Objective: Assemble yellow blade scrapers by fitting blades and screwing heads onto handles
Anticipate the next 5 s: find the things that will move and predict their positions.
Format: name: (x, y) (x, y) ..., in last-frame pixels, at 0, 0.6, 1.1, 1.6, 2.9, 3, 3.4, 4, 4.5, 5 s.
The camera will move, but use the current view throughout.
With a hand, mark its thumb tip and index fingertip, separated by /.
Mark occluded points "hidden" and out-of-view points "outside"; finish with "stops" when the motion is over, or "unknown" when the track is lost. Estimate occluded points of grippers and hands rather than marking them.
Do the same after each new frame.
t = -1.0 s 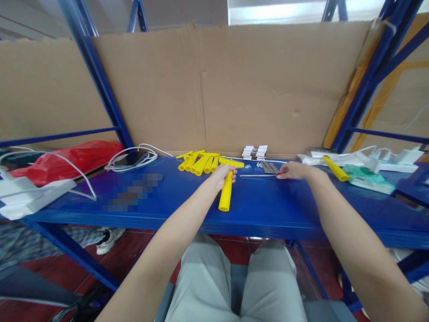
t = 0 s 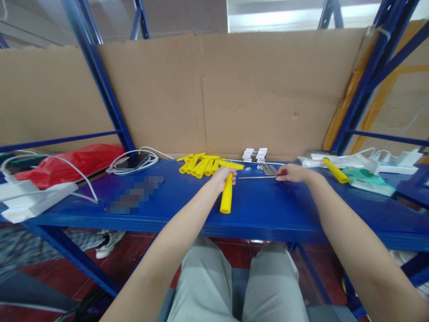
yellow blade scraper: (228, 190) (227, 189) (227, 189) (227, 189) (225, 189) (225, 189) (224, 189) (225, 189) (222, 188) (218, 188)
red-handled screwdriver: (270, 178) (271, 168) hidden hidden (271, 169) (271, 169) (270, 169) (270, 169) (265, 169) (263, 172)
left hand: (235, 172)/(235, 168) (232, 173)/(233, 171) (233, 173)/(234, 171) (233, 173)/(233, 171) (231, 173)/(232, 171) (231, 173)/(232, 171) (232, 172)/(233, 171) (232, 174)/(233, 172) (228, 174)/(231, 173) (224, 174)/(228, 174)
right hand: (274, 180)/(278, 179) (274, 170)/(276, 170) unknown

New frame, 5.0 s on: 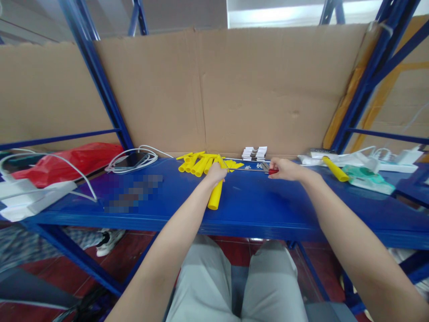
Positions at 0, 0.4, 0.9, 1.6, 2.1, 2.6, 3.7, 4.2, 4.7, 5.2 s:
right hand: (269, 176)/(271, 171) (268, 174)/(271, 173) (269, 176)/(269, 173) (266, 175)/(268, 174) (263, 175)/(266, 176) (264, 174)/(268, 177) (264, 180)/(273, 184) (268, 176)/(269, 176) stops

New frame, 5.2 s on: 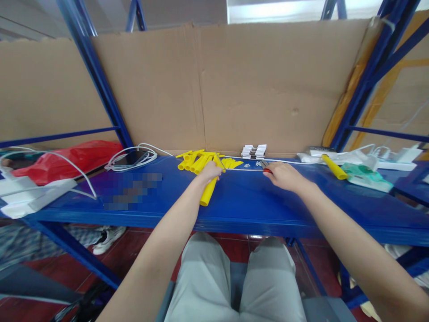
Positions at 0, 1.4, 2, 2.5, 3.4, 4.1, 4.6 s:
right hand: (265, 172)/(268, 171) (269, 167)/(268, 164) (270, 164)/(268, 165) (266, 170)/(270, 167) (269, 169)/(269, 168) (266, 170)/(268, 170) (266, 172)/(267, 173)

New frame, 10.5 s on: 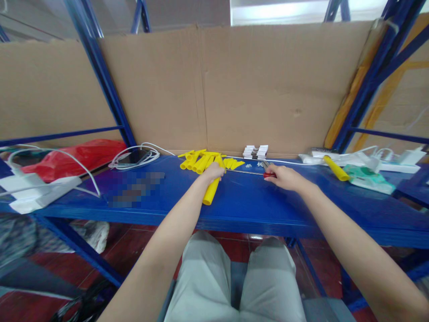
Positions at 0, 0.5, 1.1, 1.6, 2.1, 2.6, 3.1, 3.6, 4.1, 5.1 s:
left hand: (224, 173)/(227, 172) (226, 173)/(227, 171) (227, 174)/(228, 172) (227, 173)/(227, 172) (229, 172)/(225, 163) (233, 172)/(227, 162) (233, 173)/(227, 162) (233, 173)/(229, 163) stops
right hand: (266, 177)/(268, 177) (266, 182)/(268, 181) (270, 182)/(269, 178) (269, 180)/(268, 177) (270, 180)/(268, 176) (269, 178)/(267, 173) (269, 174)/(266, 168) (254, 166)/(248, 168) (251, 166)/(247, 167) (259, 172)/(257, 174)

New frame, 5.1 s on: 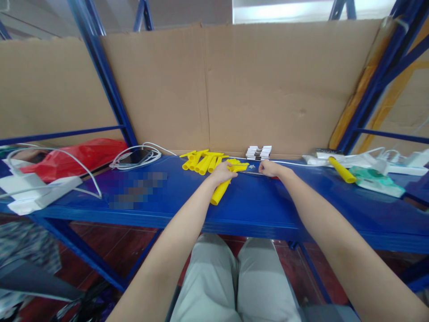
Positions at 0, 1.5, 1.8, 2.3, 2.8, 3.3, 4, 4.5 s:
yellow blade scraper: (225, 183) (227, 179) (227, 179) (227, 179) (227, 179) (227, 179) (233, 176) (235, 176)
left hand: (237, 174)/(233, 165) (240, 178)/(245, 167) (240, 178)/(244, 165) (240, 177)/(244, 165) (239, 177)/(243, 166) (239, 177)/(243, 166) (240, 183)/(252, 170) (240, 183)/(251, 170)
right hand: (263, 173)/(260, 175) (254, 172)/(249, 175) (257, 171)/(247, 175) (255, 172)/(245, 175) (255, 173)/(245, 176) (252, 173)/(248, 168) (256, 174)/(252, 167) (255, 172)/(253, 165)

